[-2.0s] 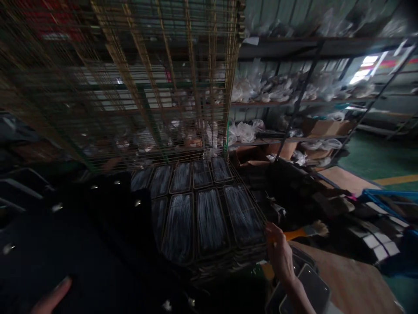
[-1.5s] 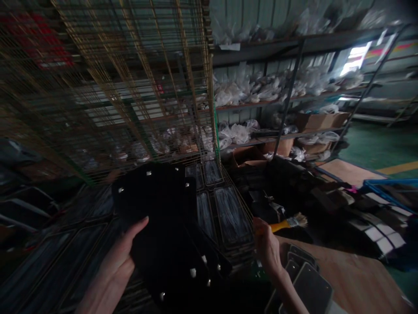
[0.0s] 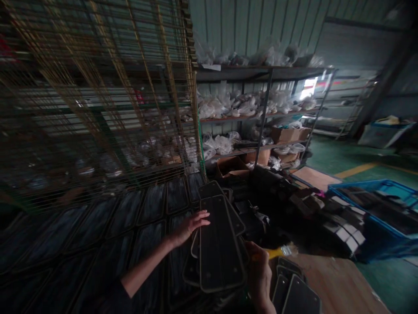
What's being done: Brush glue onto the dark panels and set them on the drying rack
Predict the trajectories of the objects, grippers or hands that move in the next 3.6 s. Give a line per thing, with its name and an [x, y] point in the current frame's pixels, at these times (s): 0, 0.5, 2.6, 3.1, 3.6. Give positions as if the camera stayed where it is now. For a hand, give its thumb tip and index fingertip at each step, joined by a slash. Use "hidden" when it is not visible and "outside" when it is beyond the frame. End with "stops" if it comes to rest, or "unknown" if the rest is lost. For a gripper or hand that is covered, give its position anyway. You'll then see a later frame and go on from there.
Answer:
yellow-handled glue brush: [274, 253] [278, 246] outside outside outside
dark rounded panel: [219, 242] [217, 242] [211, 230] stops
left hand: [202, 224]/[212, 224] [193, 228]/[202, 219] unknown
right hand: [251, 258]/[253, 246] [252, 245]/[252, 237] outside outside outside

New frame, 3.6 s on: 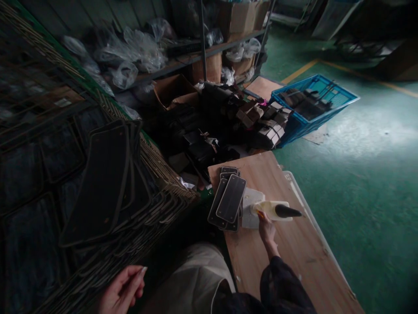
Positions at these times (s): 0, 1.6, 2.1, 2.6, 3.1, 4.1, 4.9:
yellow-handled glue brush: [261, 214] [197, 159] [42, 130] [36, 187] [30, 198] [33, 200] [63, 139]
left hand: [144, 273]/[144, 275] [20, 272]/[55, 259] [18, 246]/[53, 250] [28, 245]/[53, 249] [19, 247]/[44, 252] [13, 249]/[39, 252] [19, 251]/[39, 252]
right hand: [260, 215]/[259, 213] [202, 166]/[208, 158] [32, 134]/[48, 129] [34, 189]/[41, 186] [20, 193]/[42, 189] [26, 191]/[45, 189] [63, 137]/[72, 136]

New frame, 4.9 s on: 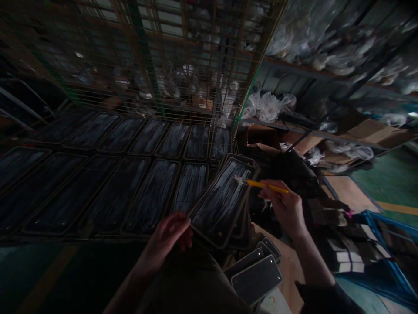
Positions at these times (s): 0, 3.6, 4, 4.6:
yellow-handled glue brush: [260, 185] hidden [240, 188] [254, 175]
dark rounded panel: [223, 201] hidden [10, 164] [10, 164]

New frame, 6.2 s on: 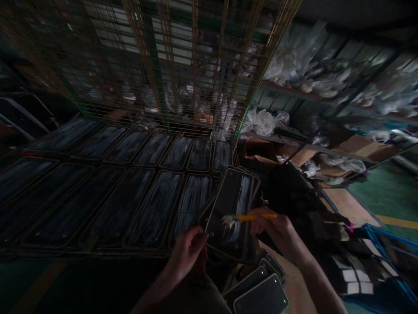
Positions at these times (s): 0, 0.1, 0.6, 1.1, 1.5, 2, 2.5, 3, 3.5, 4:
yellow-handled glue brush: [248, 218] [250, 196] [239, 189] [242, 232] [253, 182] [245, 186] [243, 253] [256, 232] [265, 239] [272, 216]
left hand: [210, 232]/[205, 243] [210, 233]/[205, 242] [208, 233]/[205, 242] [208, 234]/[204, 242] [209, 234]/[205, 243] [208, 235]/[204, 244] [208, 235]/[204, 244] [208, 236]/[204, 242] [209, 236]/[206, 242] [218, 238]/[211, 241]
right hand: [260, 217]/[250, 218] [259, 196]/[251, 196] [242, 193]/[236, 189] [254, 228]/[246, 228] [257, 189]/[252, 184] [252, 191]/[246, 187] [258, 252]/[248, 249] [270, 229]/[261, 225] [274, 243]/[266, 238] [283, 223]/[274, 216]

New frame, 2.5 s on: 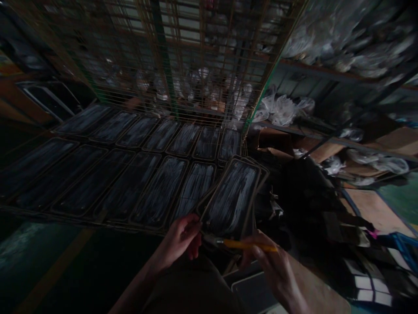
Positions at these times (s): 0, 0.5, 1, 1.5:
yellow-handled glue brush: [239, 245] [256, 226] [266, 235] [277, 211]
left hand: [204, 223]/[201, 230] [205, 223]/[201, 229] [206, 224]/[202, 229] [213, 227]/[208, 229]
right hand: [254, 246]/[245, 242] [272, 225]/[263, 219] [275, 240]/[267, 233] [288, 220]/[279, 212]

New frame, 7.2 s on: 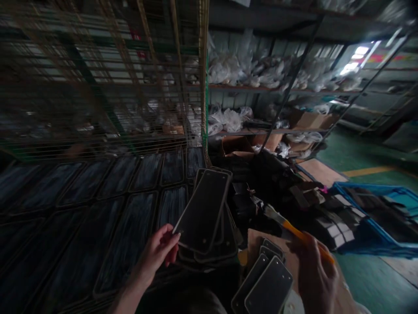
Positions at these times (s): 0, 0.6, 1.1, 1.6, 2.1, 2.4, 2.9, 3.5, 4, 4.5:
yellow-handled glue brush: hidden [225, 181] [209, 246] [215, 180] [194, 219] [200, 221] [215, 185] [212, 216] [212, 242] [228, 199]
dark rounded panel: [204, 210] [196, 213] [195, 212] [193, 213] [192, 212] [192, 212] [193, 213] [194, 212] [196, 213] [197, 215]
left hand: [182, 234]/[176, 239] [174, 236]/[173, 242] [174, 237]/[172, 242] [170, 237]/[172, 240] [169, 236]/[170, 241] [167, 238]/[170, 242] [169, 238]/[171, 240] [170, 238]/[170, 241] stops

